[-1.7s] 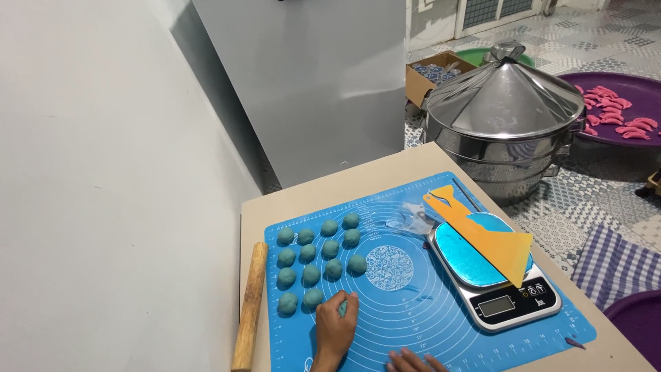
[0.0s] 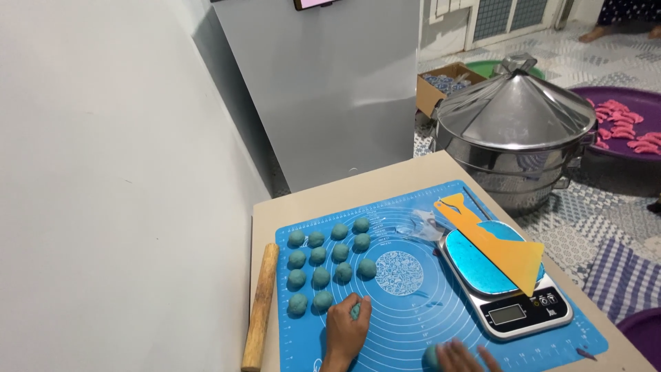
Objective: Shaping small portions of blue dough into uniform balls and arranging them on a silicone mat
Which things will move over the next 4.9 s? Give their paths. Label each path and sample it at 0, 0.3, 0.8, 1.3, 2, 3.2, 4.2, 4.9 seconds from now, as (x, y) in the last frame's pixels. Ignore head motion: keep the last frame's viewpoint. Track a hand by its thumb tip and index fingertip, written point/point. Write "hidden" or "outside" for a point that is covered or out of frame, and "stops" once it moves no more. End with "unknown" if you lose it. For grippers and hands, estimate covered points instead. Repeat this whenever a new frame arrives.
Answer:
blue dough ball: (433, 356) (429, 360) (422, 366) (425, 352) hidden hidden outside hidden
right hand: (436, 371)/(438, 347) (402, 336)/(399, 295) outside/(415, 364) (434, 338)/(424, 330) (400, 324)/(390, 302) outside/(385, 368) outside outside

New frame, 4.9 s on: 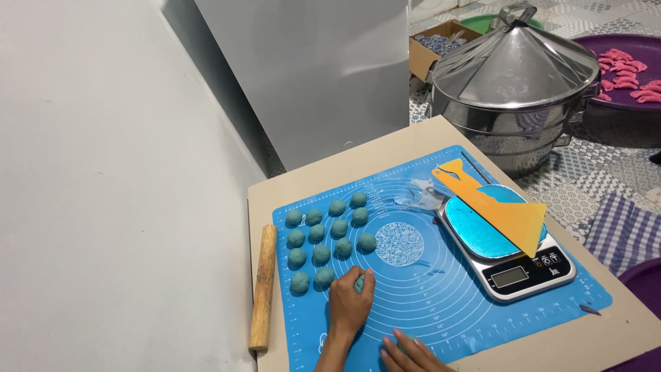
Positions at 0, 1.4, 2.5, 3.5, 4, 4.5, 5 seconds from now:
right hand: outside/(379, 351) (390, 343)/(369, 310) (403, 313)/(399, 299) (427, 309)/(405, 284) (424, 318)/(405, 288) (405, 325)/(400, 280) (406, 323)/(396, 285)

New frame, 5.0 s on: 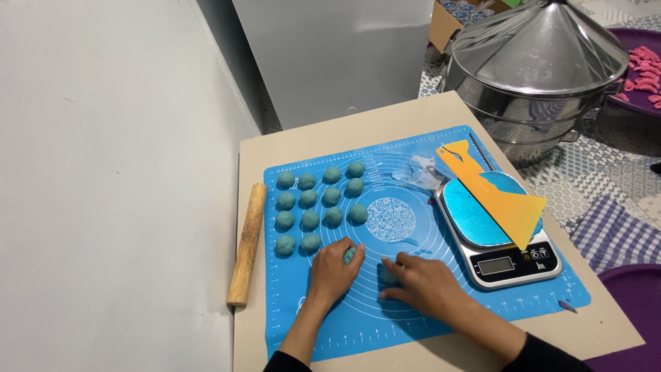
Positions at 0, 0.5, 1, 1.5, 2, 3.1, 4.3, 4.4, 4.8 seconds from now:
blue dough ball: (387, 276) (386, 278) (385, 281) (383, 282) (381, 280) (386, 276) (348, 281) stops
blue dough ball: (348, 254) (349, 254) (349, 254) (352, 250) (353, 251) (391, 250) stops
left hand: (363, 247)/(356, 258) (363, 247)/(356, 258) (363, 247)/(356, 257) (367, 251)/(359, 239) (368, 251)/(360, 242) (391, 291)/(395, 266) (360, 261)/(345, 267) (359, 261)/(346, 267) (356, 302)/(360, 269)
right hand: (385, 297)/(381, 259) (383, 297)/(383, 266) (374, 303)/(380, 265) (394, 301)/(370, 274) (389, 296)/(370, 271) (394, 255)/(386, 236) unknown

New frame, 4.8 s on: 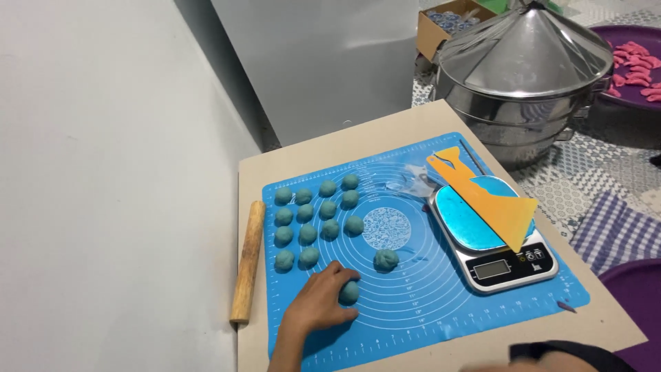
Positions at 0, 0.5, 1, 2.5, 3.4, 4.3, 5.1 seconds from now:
blue dough ball: (348, 292) (359, 285) (359, 286) (361, 280) stops
left hand: (356, 311)/(359, 278) (360, 299)/(364, 270) (377, 296)/(362, 279) (377, 289)/(354, 268) (372, 291)/(367, 257) (377, 290)/(362, 263) (377, 290)/(363, 247)
right hand: (424, 306)/(406, 300) (403, 241)/(388, 220) (402, 237)/(418, 259) (379, 275)/(395, 241) (376, 268)/(393, 269) (382, 279)/(383, 252) (381, 278)/(384, 250)

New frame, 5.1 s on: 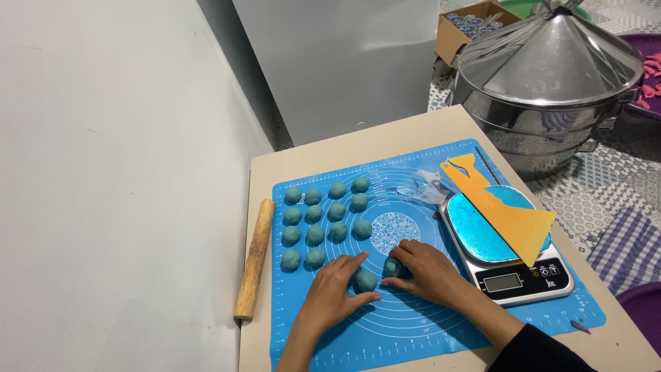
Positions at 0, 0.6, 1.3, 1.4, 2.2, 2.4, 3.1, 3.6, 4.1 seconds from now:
blue dough ball: (365, 281) (362, 270) (363, 271) (360, 274) (365, 272) (343, 253) (340, 253) stops
blue dough ball: (393, 268) (394, 268) (393, 267) (394, 268) (392, 270) (393, 269) (389, 271) (382, 270) (376, 267)
left hand: (379, 297)/(367, 253) (362, 286)/(365, 257) (370, 284)/(370, 257) (371, 284)/(367, 260) (371, 281)/(369, 259) (354, 257)/(346, 240) (359, 261)/(355, 242) (381, 285)/(379, 254) (377, 277)/(375, 257)
right hand: (384, 286)/(389, 257) (383, 285)/(389, 258) (383, 285)/(387, 255) (381, 285)/(380, 253) (378, 281)/(373, 260) (378, 280)/(373, 259) (392, 290)/(381, 260) (382, 281)/(379, 264) (384, 276)/(376, 258)

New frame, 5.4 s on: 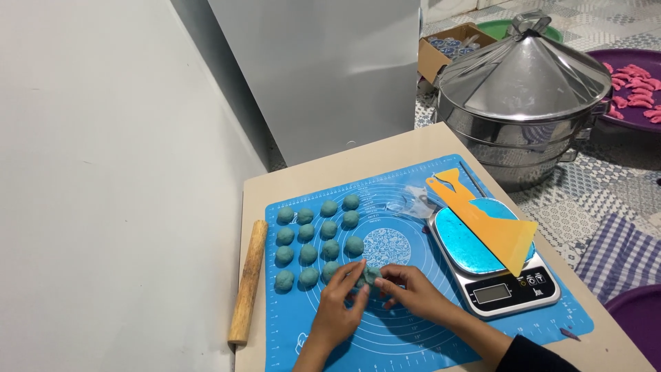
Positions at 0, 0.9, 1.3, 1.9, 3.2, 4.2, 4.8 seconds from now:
left hand: (366, 288)/(366, 260) (365, 291)/(368, 275) (373, 291)/(367, 263) (374, 284)/(372, 301) (373, 294)/(372, 275) (369, 282)/(375, 289) (365, 281)/(370, 285)
right hand: (375, 283)/(369, 286) (379, 293)/(367, 265) (384, 279)/(378, 269) (371, 298)/(369, 263) (372, 295)/(366, 273) (392, 297)/(370, 270) (372, 284)/(377, 276)

